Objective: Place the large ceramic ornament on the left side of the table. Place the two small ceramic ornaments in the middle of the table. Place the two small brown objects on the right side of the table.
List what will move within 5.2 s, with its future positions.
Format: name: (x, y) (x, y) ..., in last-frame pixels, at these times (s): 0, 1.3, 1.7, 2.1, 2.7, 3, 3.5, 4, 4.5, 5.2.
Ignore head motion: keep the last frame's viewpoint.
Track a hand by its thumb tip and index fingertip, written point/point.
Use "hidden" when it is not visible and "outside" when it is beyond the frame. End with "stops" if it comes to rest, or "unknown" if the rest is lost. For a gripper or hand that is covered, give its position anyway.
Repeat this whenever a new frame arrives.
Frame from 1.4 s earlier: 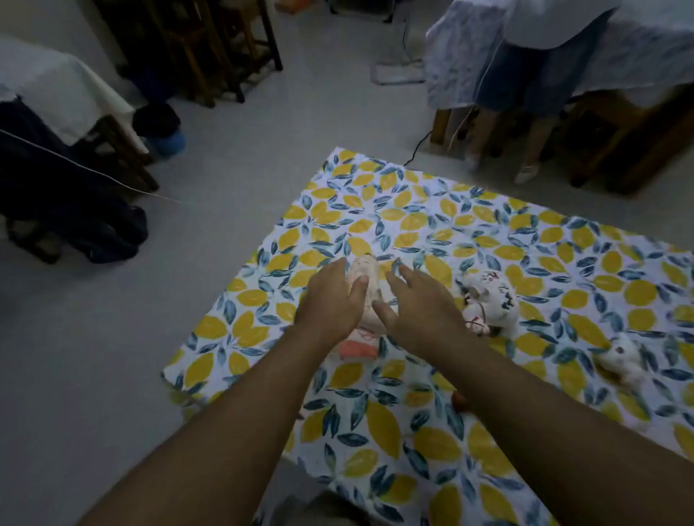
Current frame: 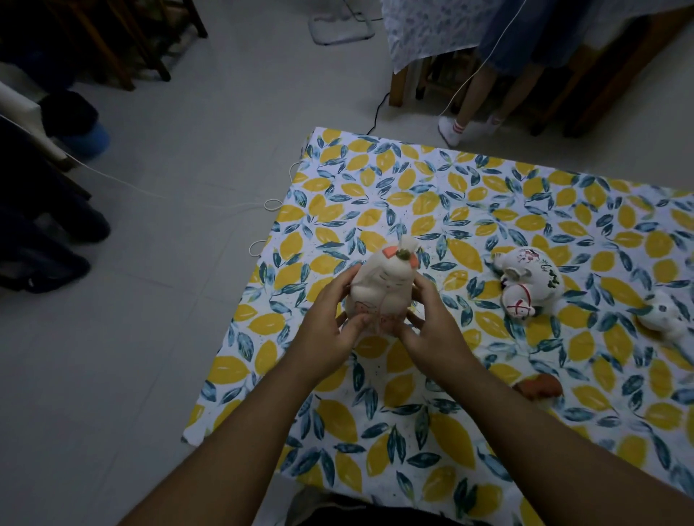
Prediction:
painted ceramic lucky cat: (527, 281) (527, 281) (527, 281) (524, 276) (569, 268) (509, 299) (492, 312) (499, 313) (489, 317) (489, 317)
small white ceramic figurine: (665, 319) (665, 319) (665, 319) (654, 310) (624, 300) (557, 318) (545, 331) (554, 340) (560, 340) (560, 340)
small brown figurine: (538, 387) (538, 387) (538, 387) (538, 387) (538, 387) (538, 387) (538, 387) (538, 387) (538, 387) (612, 417)
left hand: (367, 310)/(357, 264) (502, 392)/(473, 338) (583, 348)/(547, 307) (542, 281)/(497, 264) (588, 283)/(567, 239) (525, 316)/(507, 275) (508, 331)/(490, 289) (528, 337)/(497, 289) (584, 410)/(563, 364) (643, 440)/(627, 407)
right hand: (386, 316)/(399, 270) (525, 363)/(526, 320) (641, 357)/(648, 324) (674, 315)/(685, 295) (619, 307)/(621, 279) (559, 325)/(559, 290) (551, 346)/(551, 311) (548, 348)/(560, 310) (644, 412)/(652, 385) outside

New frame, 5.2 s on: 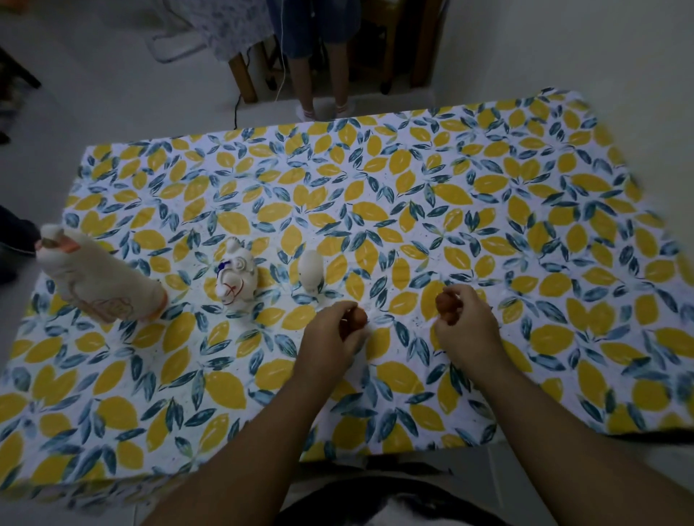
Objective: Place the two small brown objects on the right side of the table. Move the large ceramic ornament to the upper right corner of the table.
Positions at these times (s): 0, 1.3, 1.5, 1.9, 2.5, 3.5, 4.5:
tall ceramic lady figurine: (98, 281) (98, 281) (98, 281) (98, 281) (98, 281) (89, 236) (571, 134)
small brown figurine: (354, 320) (363, 266) stops
small brown figurine: (448, 306) (404, 263) (402, 261) (382, 261) stops
left hand: (366, 329)/(357, 307) (369, 270)/(364, 249) (372, 269)/(360, 242) (339, 274)/(323, 242) (76, 325)/(36, 300) outside/(10, 190) (578, 77)/(602, 66)
right hand: (439, 317)/(444, 291) (403, 274)/(394, 252) (394, 275)/(396, 244) (355, 278)/(362, 242) (106, 318)/(125, 259) (22, 255)/(54, 197) (590, 115)/(642, 84)

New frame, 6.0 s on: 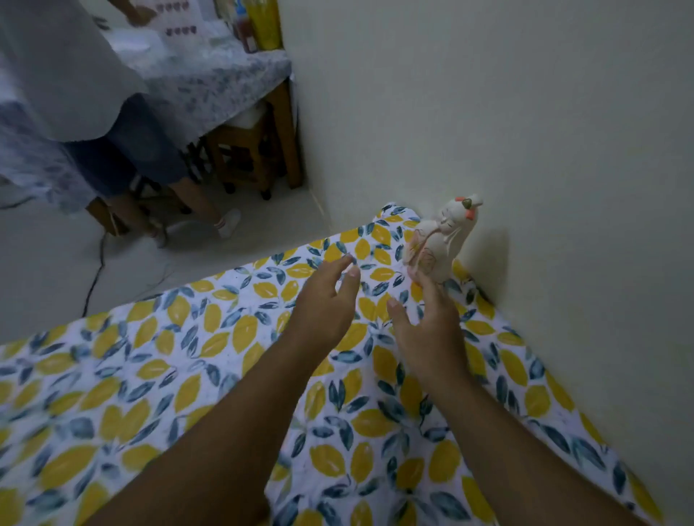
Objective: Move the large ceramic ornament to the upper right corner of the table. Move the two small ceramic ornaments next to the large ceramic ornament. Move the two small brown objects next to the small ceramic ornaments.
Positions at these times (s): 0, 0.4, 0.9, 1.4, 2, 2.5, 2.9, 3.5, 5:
painted ceramic lucky cat: outside outside outside outside (363, 352) (476, 320) (474, 319) (462, 323) (462, 323)
small white ceramic figurine: hidden hidden hidden outside (419, 388) (496, 363) (490, 380) stops
small brown figurine: outside outside outside outside outside outside outside outside (495, 445)
small brown figurine: (248, 514) (248, 514) (248, 514) (248, 514) hidden hidden hidden hidden (547, 471)
left hand: (355, 267)/(354, 254) (108, 482)/(102, 426) outside outside (358, 384)/(354, 340) (463, 340)/(465, 304) (464, 340)/(465, 304) (358, 400)/(323, 352) (500, 453)/(500, 418)
right hand: (392, 296)/(418, 267) (155, 464)/(185, 396) outside outside (393, 400)/(413, 364) (478, 367)/(491, 347) (469, 381)/(486, 364) (377, 433)/(392, 379) (527, 468)/(541, 456)

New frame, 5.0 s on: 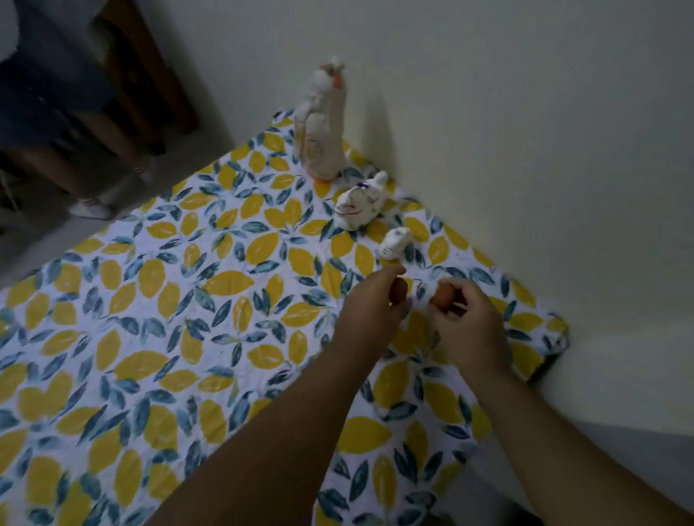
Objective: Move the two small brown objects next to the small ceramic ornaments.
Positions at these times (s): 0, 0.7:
small brown figurine: (398, 290) (436, 267)
small brown figurine: (444, 296) (475, 293)
left hand: (405, 296)/(401, 269) (440, 284)/(438, 262)
right hand: (429, 300)/(435, 286) (454, 308)/(466, 287)

